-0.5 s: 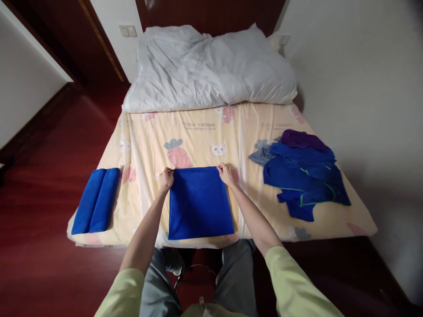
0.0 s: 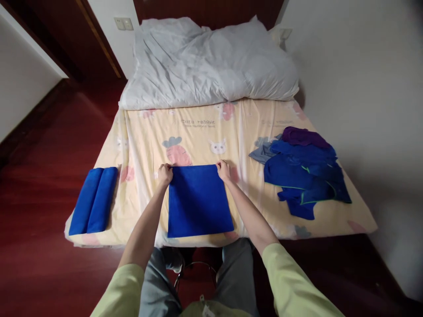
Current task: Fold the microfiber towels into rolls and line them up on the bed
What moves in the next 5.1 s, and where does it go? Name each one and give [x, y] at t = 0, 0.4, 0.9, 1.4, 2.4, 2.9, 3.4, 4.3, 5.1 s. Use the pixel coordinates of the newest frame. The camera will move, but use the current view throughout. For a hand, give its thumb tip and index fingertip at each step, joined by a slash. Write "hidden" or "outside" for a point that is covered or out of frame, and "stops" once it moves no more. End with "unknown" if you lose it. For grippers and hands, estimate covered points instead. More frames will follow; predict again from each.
blue microfiber towel: [199, 200] [199, 200] [198, 195] [194, 189] [194, 189] [194, 192] [194, 189] [195, 192] [196, 192]
left hand: [171, 168]/[172, 167] [173, 169]/[172, 168] [180, 168]/[180, 159] [188, 212]/[188, 199] [163, 240]/[176, 229] [160, 242]/[171, 229] [165, 235]/[169, 228] [163, 227]/[165, 223] [164, 226]/[165, 228]
right hand: [217, 165]/[215, 165] [214, 165]/[216, 167] [212, 165]/[210, 158] [208, 204]/[205, 192] [225, 232]/[215, 225] [226, 237]/[217, 231] [228, 232]/[223, 225] [228, 224]/[225, 221] [229, 223]/[226, 220]

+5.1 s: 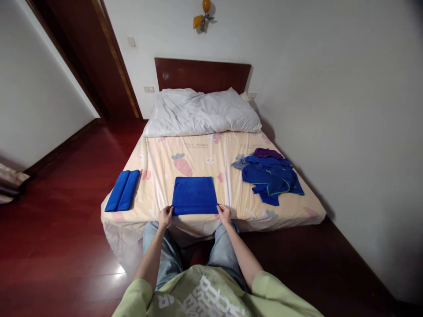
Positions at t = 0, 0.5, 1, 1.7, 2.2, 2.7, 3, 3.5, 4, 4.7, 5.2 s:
left hand: [173, 206]/[173, 210] [173, 206]/[172, 209] [173, 207]/[173, 210] [174, 209]/[177, 208] [176, 215]/[179, 207] [170, 215]/[178, 207] [169, 222]/[176, 212] [171, 212]/[172, 212] stops
right hand: [218, 205]/[217, 207] [218, 205]/[218, 207] [217, 206]/[217, 208] [217, 209]/[212, 206] [216, 215]/[212, 205] [218, 213]/[210, 207] [220, 221]/[210, 214] [216, 211]/[217, 214] [216, 206]/[218, 213] [216, 207]/[217, 210] [216, 208]/[216, 208]

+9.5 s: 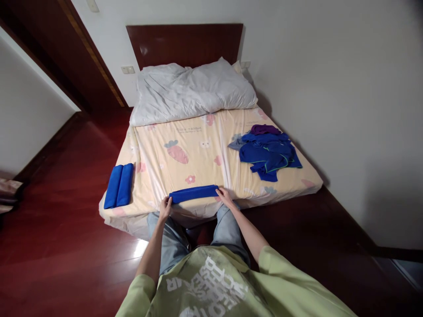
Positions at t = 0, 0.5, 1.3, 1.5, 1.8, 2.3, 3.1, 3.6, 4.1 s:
blue microfiber towel: [194, 193] [194, 194] [193, 194] [194, 194] [194, 194] [195, 194] [165, 193] [135, 190] [139, 188]
left hand: [172, 197]/[172, 198] [172, 195]/[172, 199] [172, 198]/[169, 197] [172, 198]/[172, 197] [173, 199]/[176, 196] [174, 202]/[179, 195] [148, 218]/[155, 212] [133, 215]/[136, 207] [140, 209]/[141, 201]
right hand: [217, 190]/[218, 194] [215, 188]/[217, 194] [213, 189]/[216, 191] [213, 189]/[217, 191] [215, 190]/[212, 191] [217, 197]/[211, 190] [185, 173]/[179, 174] [143, 166]/[141, 168] [141, 169]/[139, 171]

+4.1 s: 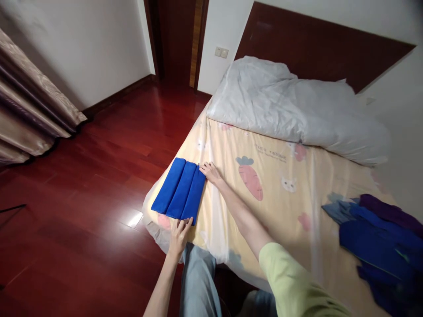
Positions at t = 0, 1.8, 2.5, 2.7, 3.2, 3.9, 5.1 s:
blue microfiber towel: [194, 195] [215, 209] stops
blue towel with green trim: [390, 255] [390, 255] [394, 251] [393, 247] outside [379, 222] [260, 221]
left hand: [187, 227]/[193, 217] [225, 302]/[224, 299] [223, 312]/[225, 311] [223, 309]/[224, 308] [227, 313]/[228, 310] outside/[324, 301] [276, 251]/[277, 242]

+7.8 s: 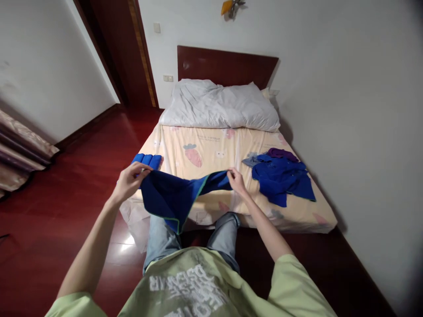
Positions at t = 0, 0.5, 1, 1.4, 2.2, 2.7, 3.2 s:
blue towel with green trim: [182, 194] [206, 182] [225, 189] [223, 187] [178, 181] [205, 178] [208, 161]
left hand: [150, 171]/[151, 171] [174, 166]/[175, 167] [211, 202]/[210, 207] [164, 190]/[166, 191] [113, 147]/[119, 143] [128, 149]/[130, 146] [157, 128]/[157, 128]
right hand: [228, 172]/[225, 172] [247, 160]/[243, 159] [246, 161]/[243, 160] [258, 165]/[263, 166] [264, 181]/[262, 181] [289, 168]/[288, 166] [271, 144]/[275, 145]

